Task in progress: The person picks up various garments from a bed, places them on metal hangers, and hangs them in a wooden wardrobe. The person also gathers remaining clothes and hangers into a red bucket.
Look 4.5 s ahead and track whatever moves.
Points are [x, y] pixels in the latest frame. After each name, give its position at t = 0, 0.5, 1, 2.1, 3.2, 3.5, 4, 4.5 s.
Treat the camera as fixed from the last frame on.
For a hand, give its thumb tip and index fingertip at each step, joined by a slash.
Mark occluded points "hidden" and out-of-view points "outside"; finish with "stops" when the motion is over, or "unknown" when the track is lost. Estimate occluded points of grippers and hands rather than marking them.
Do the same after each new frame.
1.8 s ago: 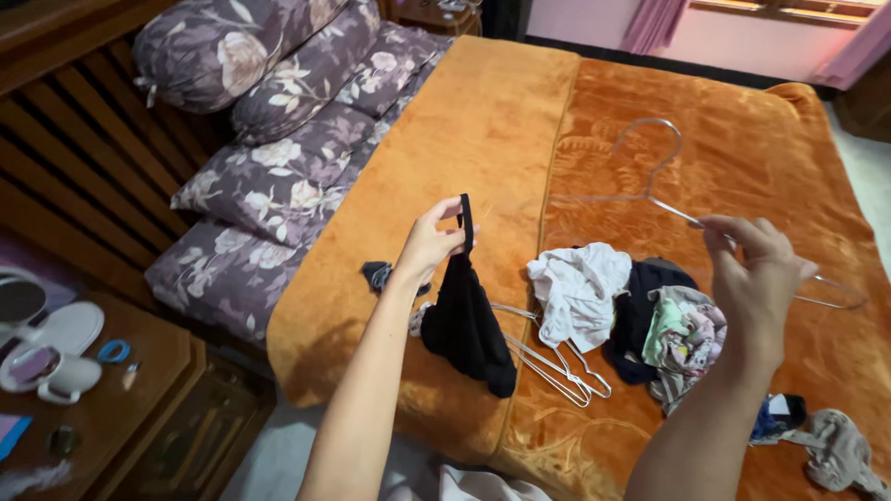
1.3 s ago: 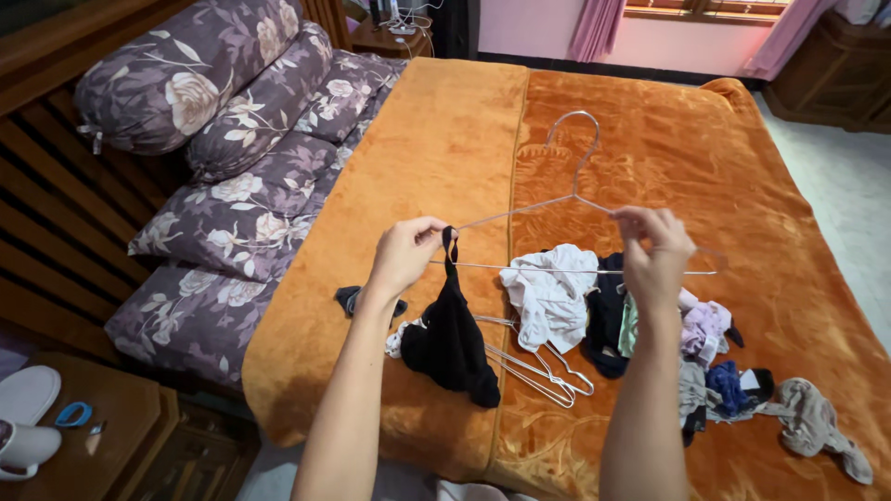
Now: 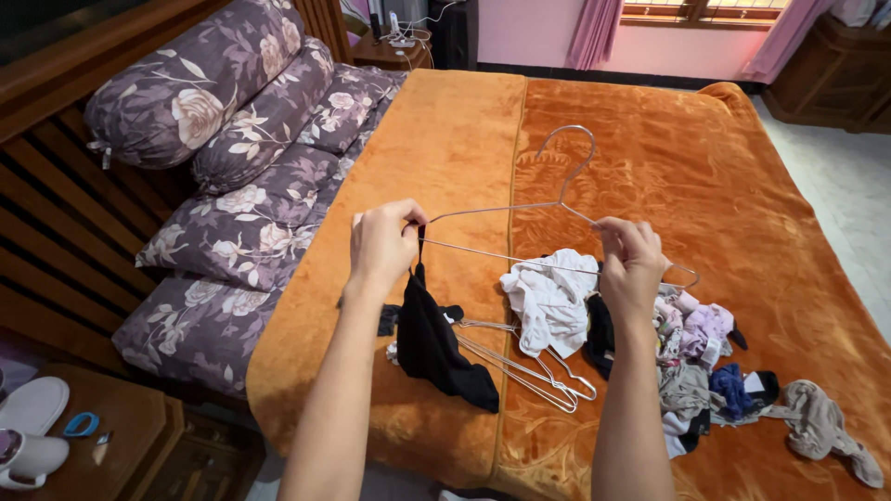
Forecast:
black camisole: [437, 348] [441, 347] [444, 340] [437, 316] [450, 330] [454, 317] [446, 322] [432, 320]
metal wire hanger: [557, 225] [552, 215] [557, 170] [440, 196] [447, 201] [438, 191] [449, 192] [444, 155]
left hand: [412, 226]/[420, 223] [416, 228]/[423, 239] [417, 210]/[419, 214] [293, 223]/[297, 222] [300, 226]/[306, 225] [291, 226]/[301, 224] [305, 224]/[312, 224] [288, 212]/[243, 200]
right hand: [603, 230]/[599, 227] [599, 216]/[594, 214] [424, 290]/[421, 279] [577, 225]/[579, 222] [602, 204]/[603, 198] [614, 198]/[612, 189] [590, 198]/[584, 187] [564, 186]/[568, 186]

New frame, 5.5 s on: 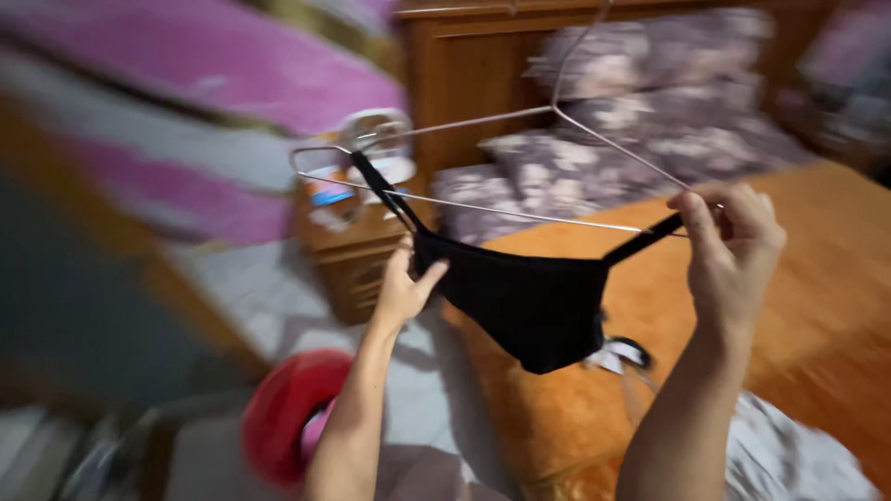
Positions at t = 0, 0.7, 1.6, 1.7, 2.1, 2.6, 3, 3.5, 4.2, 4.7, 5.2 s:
black camisole: [526, 303] outside outside outside outside hidden hidden hidden hidden hidden hidden
metal wire hanger: [548, 139] outside outside outside hidden hidden hidden hidden hidden hidden hidden
left hand: [443, 261]/[433, 242] outside outside outside outside unknown
right hand: [683, 200]/[679, 210] [139, 340]/[142, 336] [85, 416]/[86, 421] [66, 451]/[59, 457] outside unknown

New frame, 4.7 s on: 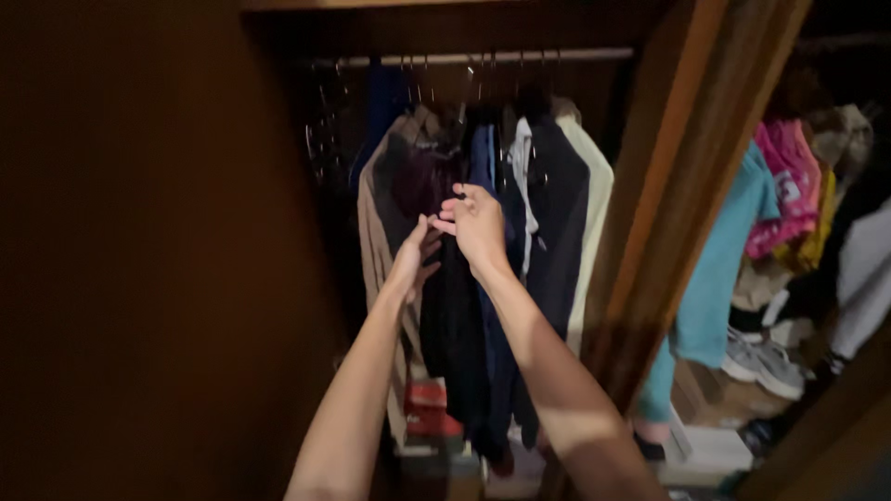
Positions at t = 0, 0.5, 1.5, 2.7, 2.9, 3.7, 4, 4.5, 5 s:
black camisole: [454, 320] [452, 283] hidden hidden hidden hidden hidden hidden hidden
metal wire hanger: [462, 136] [478, 123] hidden hidden hidden hidden hidden hidden hidden
left hand: [421, 218]/[435, 218] [426, 200]/[435, 202] [737, 394]/[746, 383] unknown
right hand: [455, 203]/[451, 187] [458, 170]/[471, 148] [813, 459]/[813, 423] unknown

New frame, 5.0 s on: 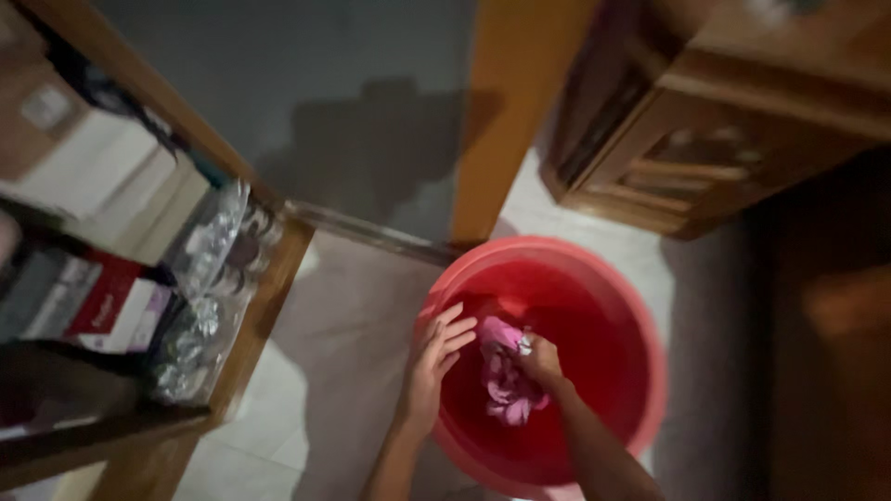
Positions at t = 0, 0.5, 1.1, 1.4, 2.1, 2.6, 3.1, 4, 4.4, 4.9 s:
bundle of pink and dark clothes: [510, 369] outside hidden hidden outside hidden hidden outside outside hidden

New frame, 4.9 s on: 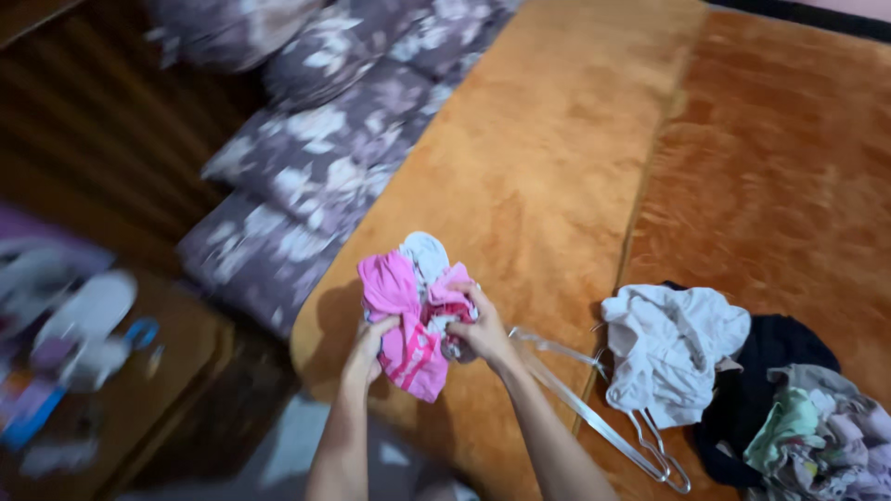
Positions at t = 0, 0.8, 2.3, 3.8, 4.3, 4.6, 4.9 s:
bundle of pink and dark clothes: [415, 313] outside hidden hidden hidden hidden hidden
pile of mixed clothes: [807, 424] [807, 424] [807, 424] [624, 383] [428, 465] outside outside
left hand: [398, 316]/[400, 302] outside [598, 337]/[575, 338] [561, 374]/[556, 370] [378, 453]/[381, 444] outside outside
right hand: [449, 326]/[448, 288] outside [650, 363]/[662, 358] [652, 364]/[630, 343] [441, 407]/[420, 387] [338, 459]/[323, 476] [324, 471]/[323, 500]

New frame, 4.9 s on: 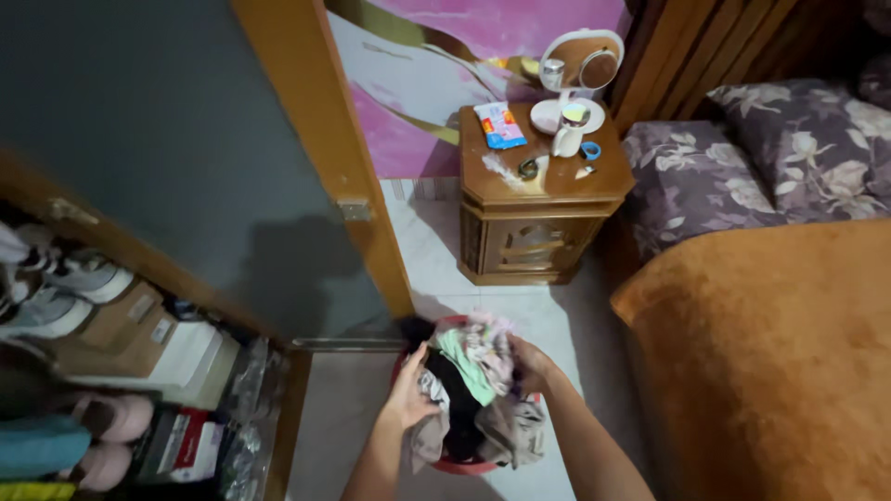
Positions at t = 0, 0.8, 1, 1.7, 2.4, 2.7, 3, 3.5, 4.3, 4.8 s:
pile of mixed clothes: [471, 390] [565, 451] [565, 451] [565, 451] [565, 451] [565, 451] [565, 451] [565, 451] hidden hidden
white garment: outside outside outside outside [735, 448] [577, 419] [560, 438] hidden hidden hidden
left hand: [419, 346]/[430, 356] [683, 384]/[657, 387] outside outside [672, 411]/[679, 397] [566, 396]/[544, 372] [502, 424]/[496, 412] outside outside outside
right hand: [504, 332]/[484, 348] [750, 457]/[720, 448] outside outside [706, 418]/[695, 405] [579, 374]/[574, 344] [494, 384]/[481, 368] outside [342, 413]/[298, 477] [340, 427]/[290, 490]

